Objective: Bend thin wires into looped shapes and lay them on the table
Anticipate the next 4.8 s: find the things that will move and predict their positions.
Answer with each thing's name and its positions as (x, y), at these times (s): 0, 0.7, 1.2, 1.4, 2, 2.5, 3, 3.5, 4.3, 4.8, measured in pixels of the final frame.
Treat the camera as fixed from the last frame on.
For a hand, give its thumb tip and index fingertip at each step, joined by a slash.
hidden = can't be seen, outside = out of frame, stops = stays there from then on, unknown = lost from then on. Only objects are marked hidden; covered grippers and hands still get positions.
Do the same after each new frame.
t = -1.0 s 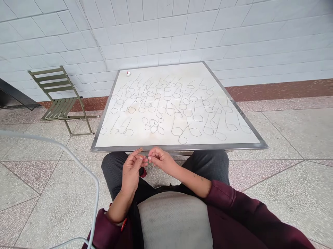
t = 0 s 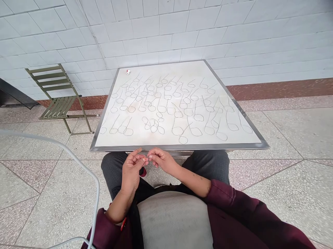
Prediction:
right hand: (149, 156)/(148, 158) (148, 156)/(149, 159) (149, 159)/(147, 159) (149, 160)/(147, 160) (149, 158)/(147, 160) (148, 160)/(149, 156) (147, 161)/(149, 158) (148, 162)/(145, 157) (144, 175)/(142, 148) (146, 180)/(143, 148)

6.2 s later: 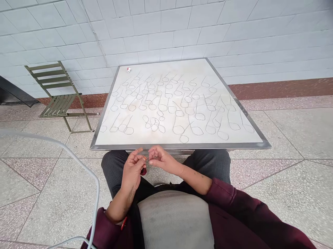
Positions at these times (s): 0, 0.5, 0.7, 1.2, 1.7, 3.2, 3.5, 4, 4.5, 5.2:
right hand: (149, 164)/(148, 153) (148, 160)/(148, 163) (149, 161)/(147, 164) (149, 156)/(148, 154) (150, 154)/(148, 153) (151, 155)/(149, 154) (151, 155)/(149, 154) (150, 155)/(148, 155) stops

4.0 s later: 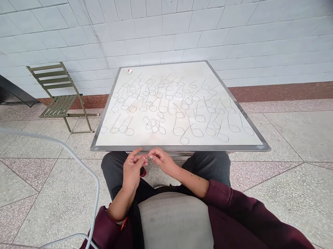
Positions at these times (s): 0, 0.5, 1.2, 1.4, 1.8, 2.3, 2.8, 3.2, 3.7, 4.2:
thin looped wire: (148, 156) (148, 157) (148, 158) (147, 158) (146, 159) (148, 159) (148, 159) (147, 160) (143, 163) (144, 163)
left hand: (145, 156)/(141, 149) (147, 157)/(144, 149) (148, 159)/(143, 148) (147, 159)/(143, 148) (145, 158)/(141, 148) (151, 161)/(147, 149) (152, 162)/(147, 150) (151, 163)/(147, 153) (143, 158)/(137, 151) (143, 159)/(138, 151)
right hand: (151, 156)/(149, 157) (150, 157)/(151, 155) (149, 157)/(149, 157) (149, 158)/(148, 157) (147, 164)/(146, 157) (150, 160)/(148, 162) (148, 161)/(149, 163) (148, 160)/(148, 162) (142, 170)/(146, 161) (142, 170)/(146, 163)

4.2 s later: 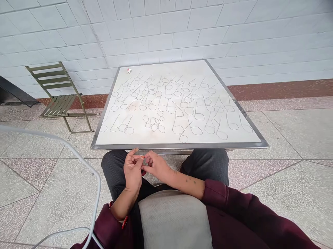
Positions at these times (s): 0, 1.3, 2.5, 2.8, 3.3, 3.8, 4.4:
thin looped wire: (144, 161) (145, 149) (145, 142) (145, 143) (148, 140) (168, 125) (172, 125)
left hand: (143, 157)/(137, 150) (146, 150)/(141, 144) (146, 147)/(142, 142) (146, 147)/(142, 142) (147, 143)/(144, 139) (148, 150)/(147, 147) (141, 154)/(141, 150)
right hand: (142, 168)/(146, 161) (149, 153)/(149, 154) (152, 148)/(152, 148) (152, 150)/(150, 151) (154, 146)/(153, 146) (169, 124)/(167, 124) (175, 125)/(173, 126)

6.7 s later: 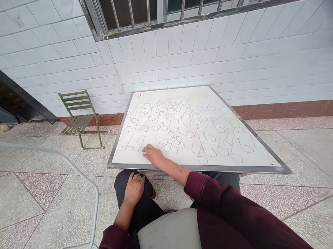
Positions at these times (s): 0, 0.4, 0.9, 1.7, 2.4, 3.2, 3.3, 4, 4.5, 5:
thin looped wire: (144, 147) (151, 146) (155, 169) (171, 157) (178, 160) (176, 164) (176, 165) (176, 163) (174, 165) (176, 165)
left hand: (144, 182)/(148, 178) (148, 180)/(151, 177) (152, 173)/(152, 169) (168, 166)/(172, 163) (173, 167)/(177, 163) (174, 170)/(178, 167) (174, 170)/(178, 167) (174, 167)/(174, 162) (172, 166)/(167, 158) (174, 169)/(168, 158)
right hand: (145, 155)/(143, 153) (152, 150)/(150, 151) (166, 183)/(161, 186) (176, 165)/(175, 166) (179, 167)/(180, 169) (177, 171)/(174, 167) (176, 171)/(174, 168) (176, 169)/(172, 167) (173, 170)/(172, 168) (180, 162)/(175, 157)

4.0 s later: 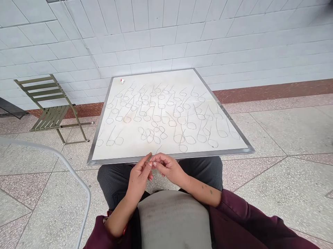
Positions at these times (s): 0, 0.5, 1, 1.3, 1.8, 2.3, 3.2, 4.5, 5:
thin looped wire: (154, 158) (152, 160) (154, 160) (155, 162) (155, 161) (154, 161) (149, 163) stops
left hand: (152, 162)/(153, 156) (150, 161)/(146, 152) (152, 164)/(147, 152) (153, 166)/(148, 153) (155, 167)/(149, 153) (154, 167)/(148, 153) (150, 168)/(148, 155) (151, 167)/(145, 154) (152, 168)/(145, 154)
right hand: (154, 163)/(151, 162) (152, 165)/(151, 162) (158, 157)/(153, 152) (158, 158)/(151, 148) (161, 159)/(150, 148) (164, 158)/(153, 154) (160, 163)/(155, 168) (152, 162)/(146, 161) (153, 162)/(147, 157)

